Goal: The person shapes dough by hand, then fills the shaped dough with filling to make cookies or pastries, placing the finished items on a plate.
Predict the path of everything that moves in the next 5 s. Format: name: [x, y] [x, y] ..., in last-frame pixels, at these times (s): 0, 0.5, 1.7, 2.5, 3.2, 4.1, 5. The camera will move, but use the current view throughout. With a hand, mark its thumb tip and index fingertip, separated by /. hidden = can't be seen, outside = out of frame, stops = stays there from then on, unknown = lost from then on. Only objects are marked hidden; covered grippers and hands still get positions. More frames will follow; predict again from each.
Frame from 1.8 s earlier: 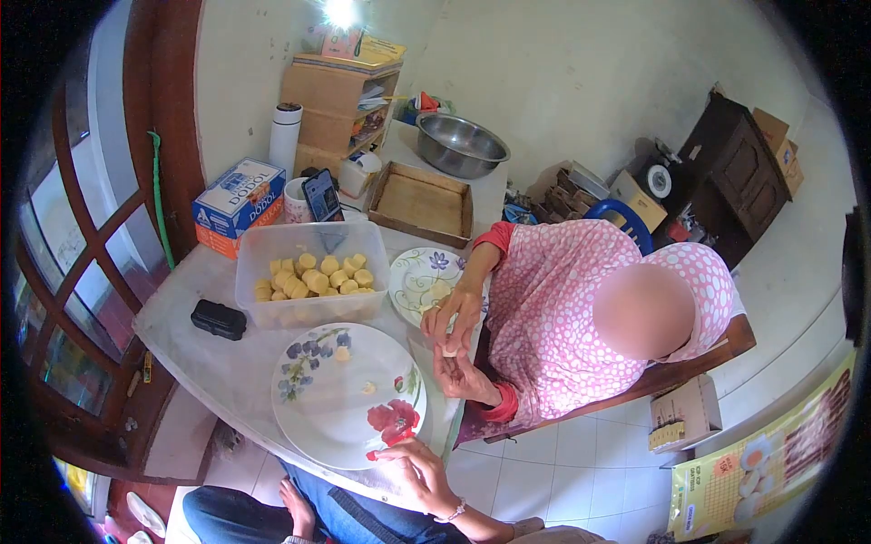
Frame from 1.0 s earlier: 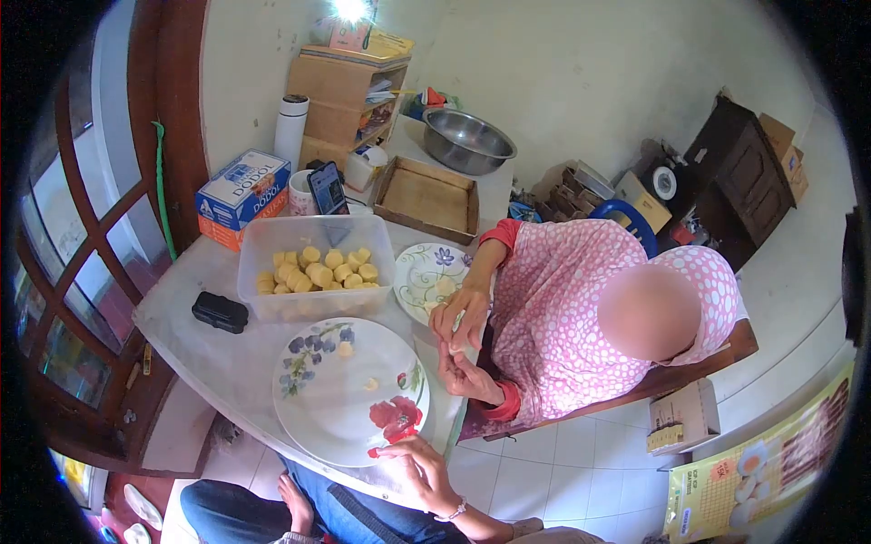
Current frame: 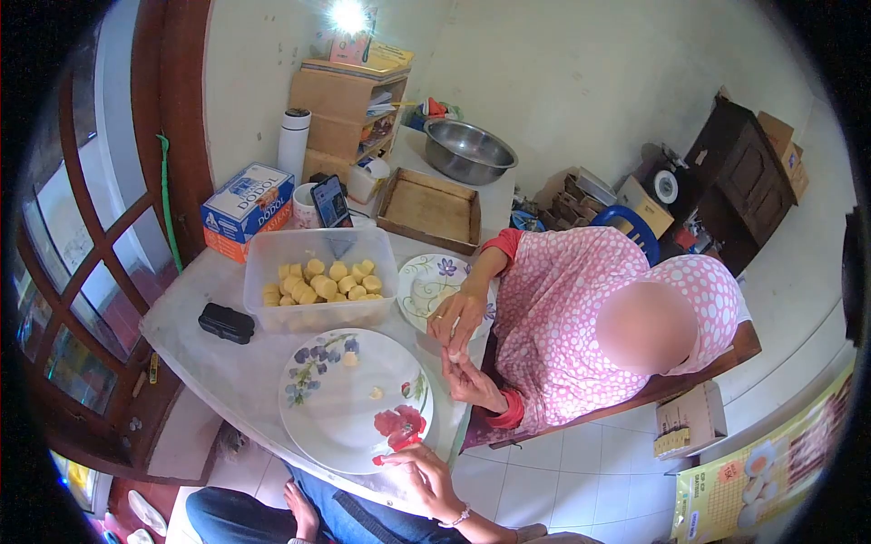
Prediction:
right hand: [403, 462]/[388, 458] [403, 461]/[388, 458] [402, 463]/[390, 459] [402, 462]/[388, 460] [352, 450]/[351, 445] [379, 394]/[368, 387] [362, 363]/[357, 356]

